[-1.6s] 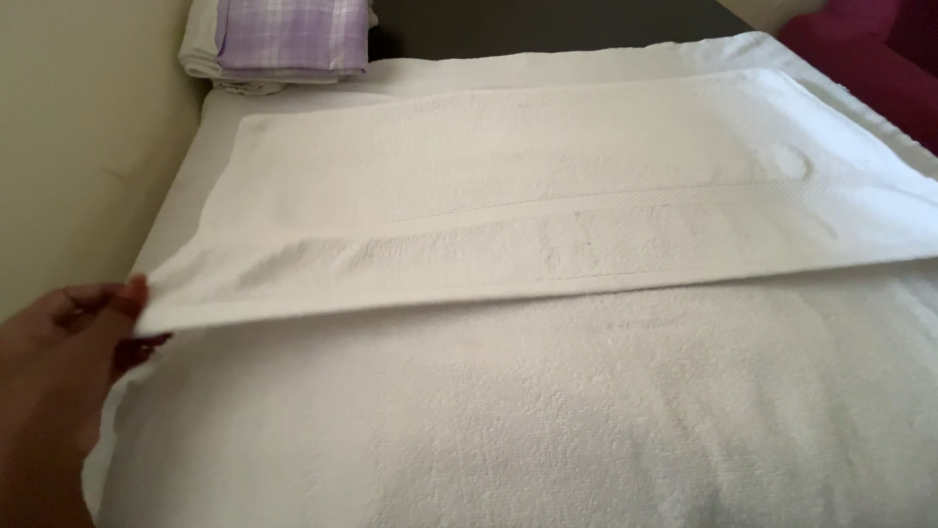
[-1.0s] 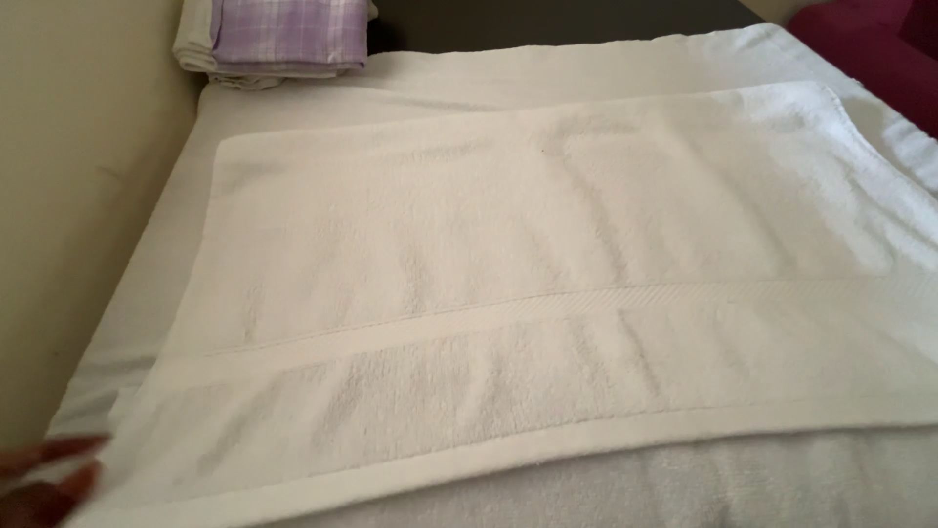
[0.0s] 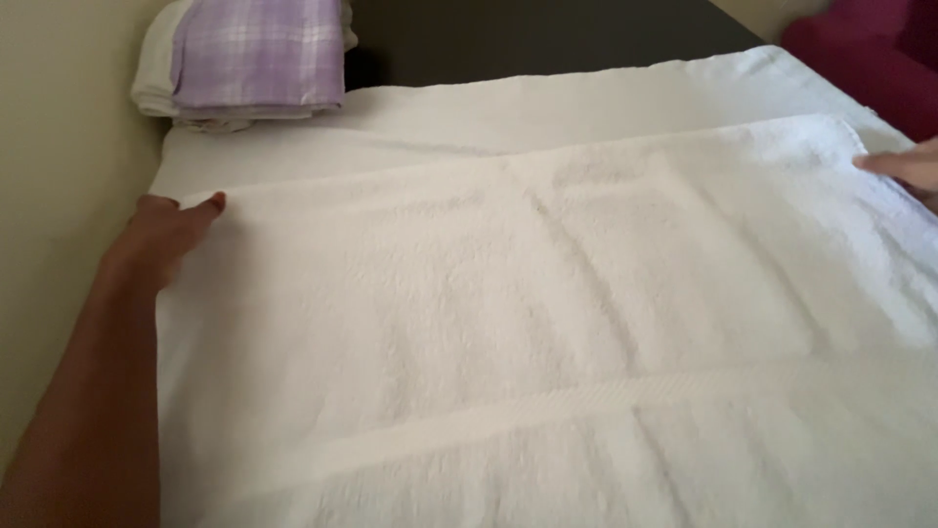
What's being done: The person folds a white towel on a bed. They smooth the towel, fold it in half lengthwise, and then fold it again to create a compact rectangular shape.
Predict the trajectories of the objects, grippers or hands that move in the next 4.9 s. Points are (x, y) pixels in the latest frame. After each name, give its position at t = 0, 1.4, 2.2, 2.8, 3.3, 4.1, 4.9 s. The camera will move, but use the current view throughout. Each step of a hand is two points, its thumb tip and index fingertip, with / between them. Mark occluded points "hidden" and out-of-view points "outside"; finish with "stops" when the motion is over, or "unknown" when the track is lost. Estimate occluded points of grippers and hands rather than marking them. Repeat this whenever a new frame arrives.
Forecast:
white towel: (535, 374) (529, 332) stops
left hand: (223, 204)/(162, 215) (184, 164)/(161, 143) (500, 192)/(471, 144) (353, 163)/(325, 136) (358, 162)/(323, 156) (391, 247)/(366, 200) (334, 231)/(288, 206)
right hand: (847, 166)/(859, 192) (834, 44)/(847, 48) (496, 175)/(514, 131) (700, 119)/(735, 87) unknown

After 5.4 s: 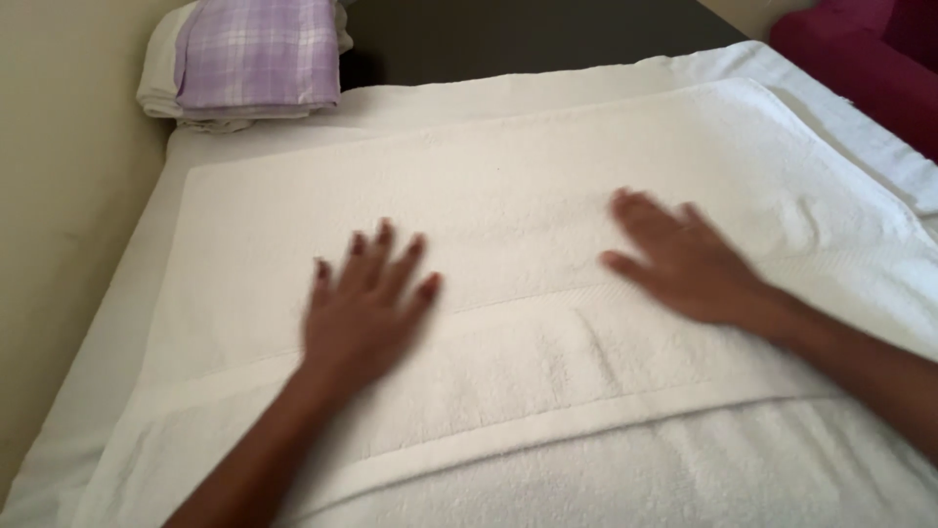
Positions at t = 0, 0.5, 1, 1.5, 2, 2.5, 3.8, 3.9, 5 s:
left hand: (437, 287)/(422, 237) (271, 294)/(234, 256) (354, 223)/(328, 200) (425, 183)/(403, 149) (267, 188)/(231, 171) (433, 151)/(400, 132) (191, 184)/(134, 177) (238, 155)/(188, 146) (325, 169)/(302, 147)
right hand: (606, 260)/(614, 201) (801, 216)/(843, 178) (659, 206)/(666, 171) (590, 168)/(605, 126) (762, 142)/(804, 115) (677, 103)/(734, 71) (795, 99)/(847, 82) (767, 82)/(817, 53) (754, 111)/(790, 89)

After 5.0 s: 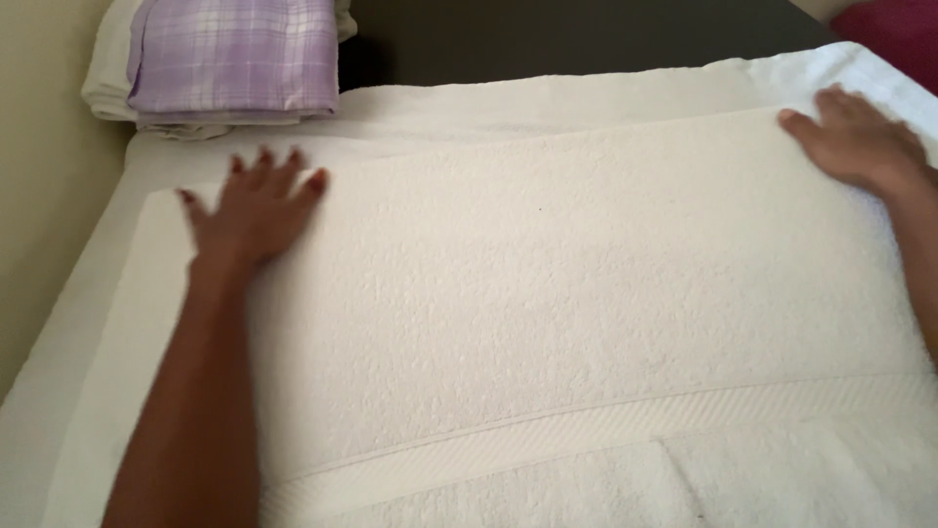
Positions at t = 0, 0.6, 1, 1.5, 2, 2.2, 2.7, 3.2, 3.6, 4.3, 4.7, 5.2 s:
white towel: (539, 403) (530, 403) (529, 400) (507, 351) (506, 351) (527, 356) (547, 408) stops
left hand: (319, 176)/(294, 150) (164, 202)/(134, 226) (179, 224)/(115, 174) unknown
right hand: (794, 119)/(834, 95) (854, 131)/(859, 148) (865, 129)/(853, 111) (873, 10)/outside (793, 91)/(778, 76) (801, 92)/(810, 66) (594, 299)/(587, 238) (694, 312)/(693, 242) (864, 278)/(895, 222) (567, 238)/(599, 167) (627, 267)/(631, 206) (822, 227)/(841, 182)

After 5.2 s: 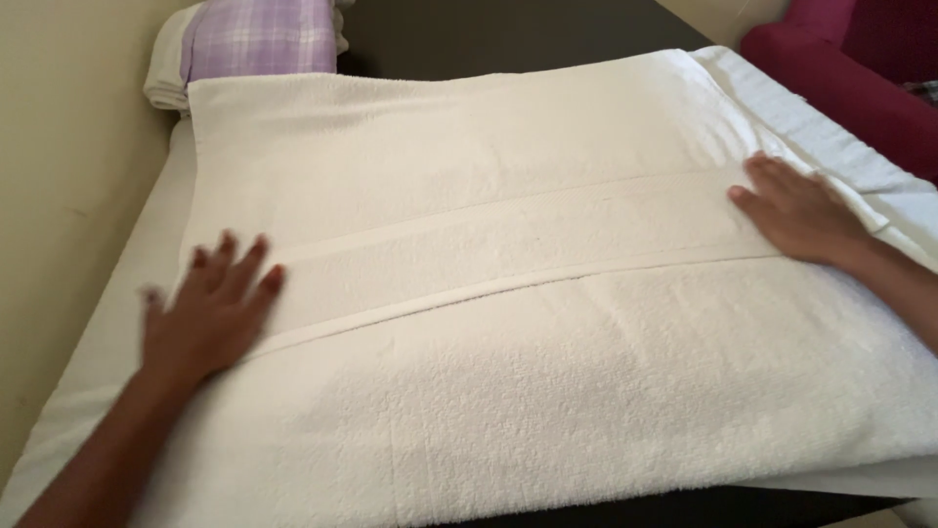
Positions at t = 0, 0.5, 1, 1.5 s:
left hand: (275, 279)/(254, 238) (290, 258)/(273, 229) (465, 252)/(455, 210) (274, 270)/(251, 235)
right hand: (729, 195)/(746, 162) (719, 165)/(776, 136) (559, 241)/(560, 189) (750, 202)/(784, 164)

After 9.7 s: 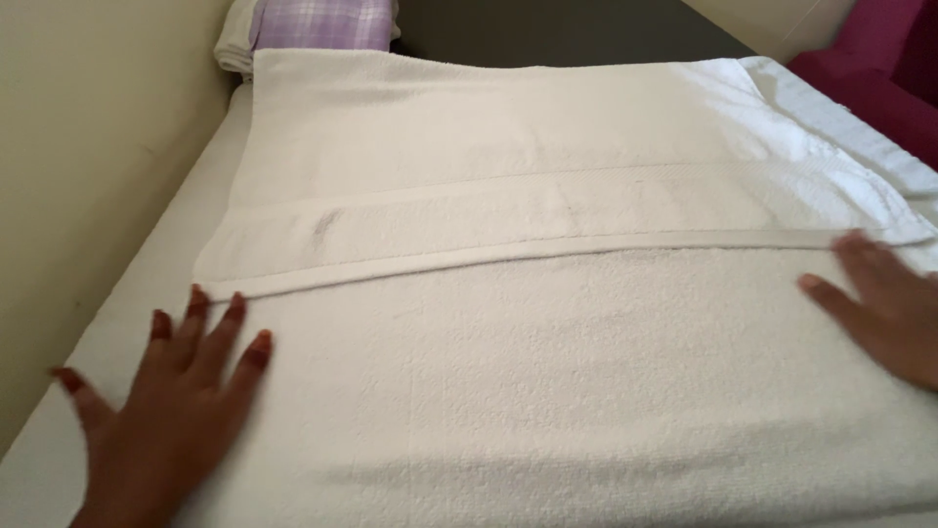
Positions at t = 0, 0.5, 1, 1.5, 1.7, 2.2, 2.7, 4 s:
left hand: (264, 355)/(234, 295) (272, 308)/(234, 258) (536, 318)/(527, 263) (374, 336)/(352, 274) (281, 352)/(254, 289) (183, 372)/(134, 332) (527, 319)/(519, 266) (209, 326)/(125, 304)
right hand: (801, 285)/(847, 244) (792, 243)/(850, 211) (540, 330)/(550, 261) (688, 298)/(700, 240) (759, 292)/(769, 241) (879, 256)/(887, 262) (537, 331)/(533, 272) (863, 291)/(869, 245)

